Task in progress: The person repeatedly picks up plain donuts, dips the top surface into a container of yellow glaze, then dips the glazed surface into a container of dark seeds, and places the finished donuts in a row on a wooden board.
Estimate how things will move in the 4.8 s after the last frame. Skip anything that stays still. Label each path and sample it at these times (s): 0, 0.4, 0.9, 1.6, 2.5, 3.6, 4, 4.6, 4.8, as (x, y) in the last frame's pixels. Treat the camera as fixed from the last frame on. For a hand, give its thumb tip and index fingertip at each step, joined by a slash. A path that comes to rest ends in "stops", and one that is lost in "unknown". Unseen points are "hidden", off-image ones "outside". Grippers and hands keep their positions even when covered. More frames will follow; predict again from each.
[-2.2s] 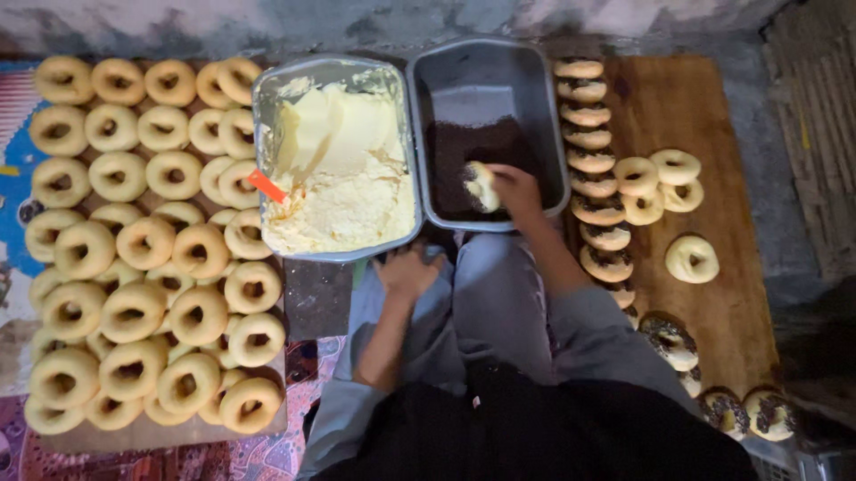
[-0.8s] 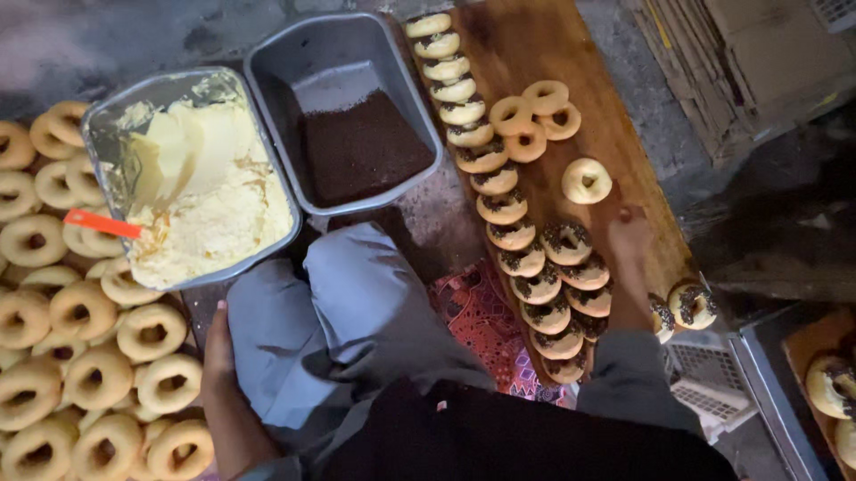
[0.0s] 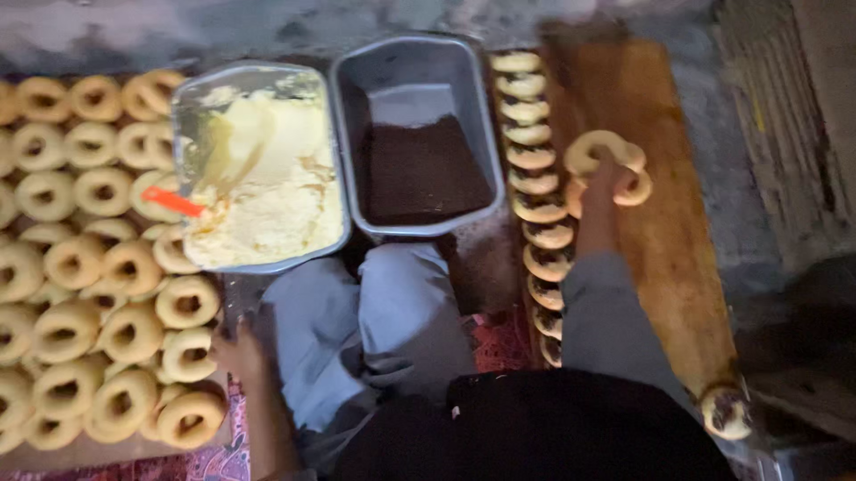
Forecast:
ring donut: (597, 152) (413, 261) (235, 340) (221, 311) (252, 322) (299, 296) (307, 299) stops
ring donut: (588, 166) (451, 220) (217, 311) (208, 259) (217, 336) (332, 256) (391, 185) (607, 253) (609, 268)
left hand: (241, 316)/(217, 325) (354, 308)/(344, 278) (178, 341)/(203, 315) (169, 329)/(192, 300) (207, 315)/(244, 291) (248, 301)/(281, 276) (258, 304)/(290, 281) stops
right hand: (610, 135)/(623, 143) (444, 253)/(427, 236) (244, 327)/(225, 309) (219, 282)/(197, 273) (263, 333)/(230, 323) (358, 281)/(333, 250) (402, 206)/(381, 187) (628, 268)/(631, 246) (629, 278)/(641, 260)

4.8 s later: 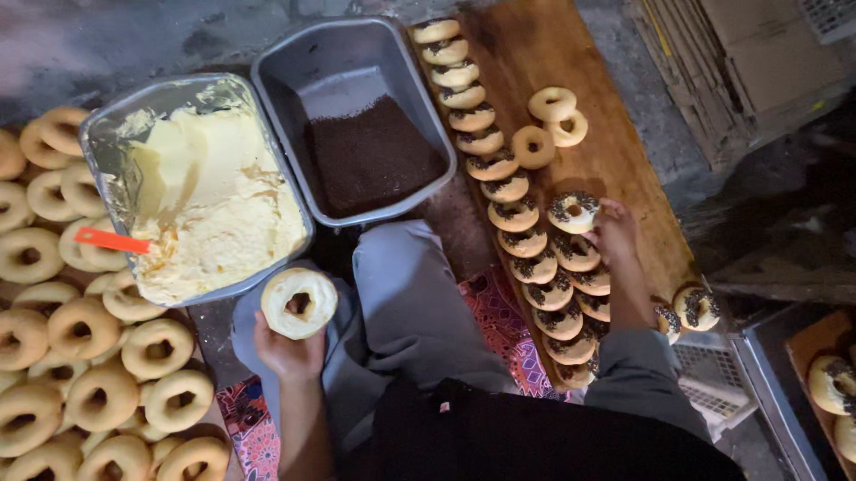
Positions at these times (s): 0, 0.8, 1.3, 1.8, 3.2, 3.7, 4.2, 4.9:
ring donut: (298, 302) (359, 248) (357, 179) (546, 179) (546, 201) stops
ring donut: (575, 211) (556, 229) stops
ring donut: (532, 146) (532, 146) (532, 146) (532, 146) (532, 146) (538, 156) (339, 248) (190, 335)
ring donut: (552, 103) (552, 103) (552, 103) (552, 103) (550, 111) (549, 142) (306, 307) (213, 345)
left hand: (252, 313)/(281, 283) (301, 272)/(323, 265) (265, 290)/(286, 274) (262, 285)/(284, 268) (260, 279)/(283, 260) (271, 276)/(296, 255) (252, 337)/(265, 283) (154, 368)/(173, 331)
right hand: (594, 216)/(601, 198) (368, 222)/(352, 218) (363, 186)/(354, 169) (571, 179)/(565, 168) (529, 150)/(551, 106) (538, 153)/(555, 133) (334, 266)/(336, 238) (198, 342)/(174, 342)

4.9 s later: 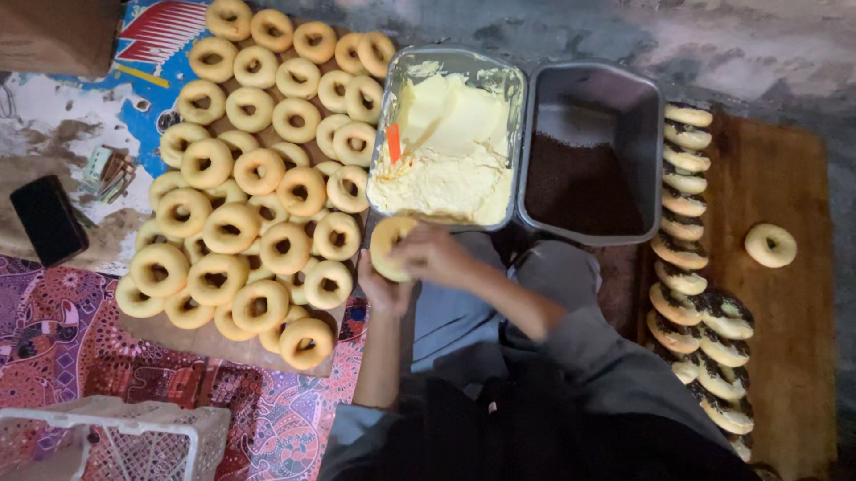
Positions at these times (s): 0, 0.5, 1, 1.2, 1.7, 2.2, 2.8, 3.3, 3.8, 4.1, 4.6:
ring donut: (396, 244) (402, 248) (475, 215) (456, 255) (516, 256) (464, 281) (414, 264) (497, 249) (585, 187) (568, 202) (745, 281)
ring donut: (388, 262) (396, 264) (425, 268) (444, 281) (460, 274) (438, 263) (391, 269) (442, 268) (485, 268) (484, 268) (478, 267)
left hand: (363, 252)/(390, 234) (373, 251)/(397, 234) (386, 251)/(420, 243) (413, 250)/(441, 242) (425, 259)/(458, 251) (424, 271)/(441, 253) (364, 273)/(390, 248) (409, 262)/(435, 243) (452, 257)/(480, 250) stops
right hand: (412, 254)/(402, 243) (423, 266)/(411, 252) (465, 257)/(460, 228) (471, 272)/(460, 249) (506, 295)/(497, 267) (467, 308)/(468, 276) (424, 277)/(418, 249) (480, 286)/(479, 250) (579, 185)/(580, 171) (565, 211)/(561, 198) (773, 289)/(767, 277)

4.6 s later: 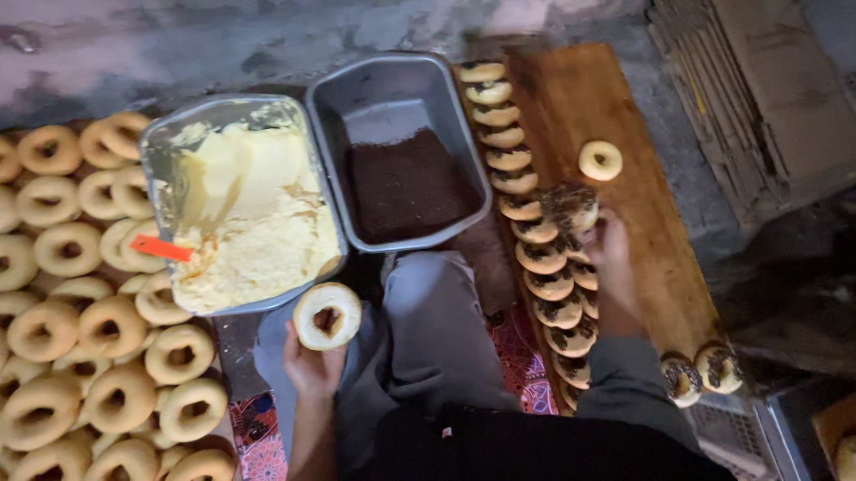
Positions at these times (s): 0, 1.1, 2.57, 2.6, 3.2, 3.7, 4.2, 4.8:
ring donut: (326, 317) (396, 268) (564, 192) stops
ring donut: (599, 160) (599, 160) (599, 160) (599, 160) (617, 189) (495, 253) (248, 415) (198, 332)
ring donut: (203, 469) (203, 469) hidden hidden outside (183, 464) (271, 383) (245, 336)
left hand: (284, 322)/(313, 300) (346, 281)/(363, 279) (294, 307)/(317, 290) (293, 307)/(316, 290) (224, 422)/(194, 432) (178, 457)/outside (219, 408)/(238, 373) (180, 367)/(209, 333)
right hand: (596, 205)/(588, 196) (415, 235)/(397, 229) (580, 189)/(587, 179) (581, 188)/(588, 179) (592, 188)/(617, 176) (493, 268)/(515, 244) (262, 414)/(236, 404) (227, 344)/(191, 334)

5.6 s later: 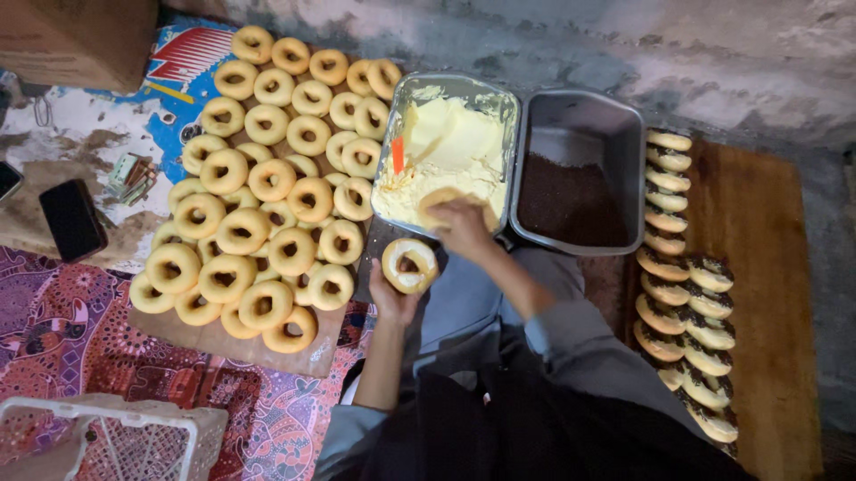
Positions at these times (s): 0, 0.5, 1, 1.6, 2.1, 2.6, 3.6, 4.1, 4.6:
ring donut: (443, 208) (447, 265) (526, 240) (551, 218) (681, 249) (721, 247) (714, 256) stops
ring donut: (409, 265) (432, 276) (479, 272) (482, 280) (483, 272) (490, 268) (562, 219) (733, 232) (718, 224)
left hand: (371, 260)/(401, 247) (406, 258)/(436, 248) (443, 255)/(473, 249) (449, 268)/(473, 271) (448, 261)/(474, 271) (455, 257)/(482, 261) (483, 254)/(502, 253) (377, 285)/(376, 286) (329, 305)/(311, 309)
right hand: (428, 234)/(422, 212) (454, 287)/(447, 260) (511, 276)/(512, 244) (546, 226)/(544, 208) (709, 252)/(701, 242) (735, 249)/(740, 241) (560, 235)/(552, 221) (761, 242)/(752, 230) (732, 229)/(744, 218)

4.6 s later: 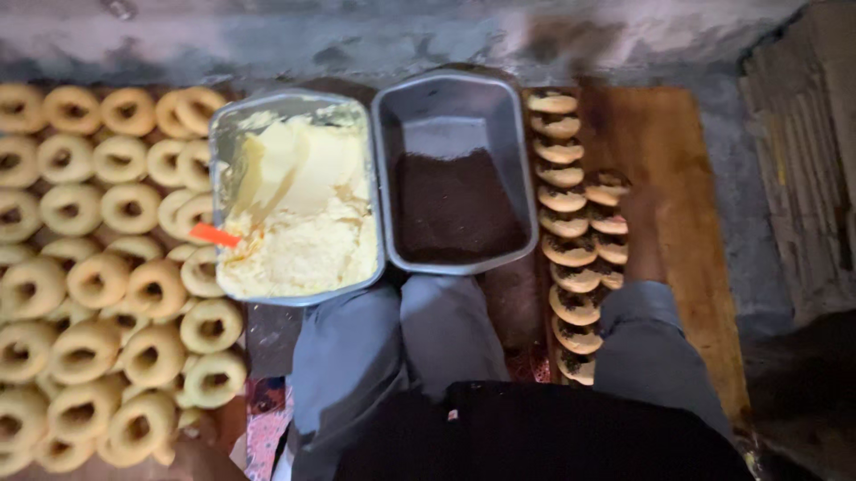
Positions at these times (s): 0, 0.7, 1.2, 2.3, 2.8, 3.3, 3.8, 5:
ring donut: (214, 379) (212, 382) (290, 322) (272, 277) (265, 320) (367, 269) (444, 226) (602, 164)
ring donut: (195, 428) (229, 387) (271, 331) (280, 318) (306, 316) (339, 294) (374, 304) (430, 315)
left hand: (198, 405)/(180, 415) (207, 385)/(190, 396) (252, 351)/(248, 337) (240, 343)/(253, 314) (264, 330)/(292, 309) (295, 301)/(326, 278) (337, 307)/(370, 289) (396, 295)/(405, 281)
right hand: (623, 189)/(634, 173) (466, 268)/(470, 256) (293, 350)/(292, 320) (278, 315)/(256, 302) (287, 337)/(268, 315) (388, 287)/(371, 264) (454, 232)/(443, 214) (469, 271)/(447, 262)

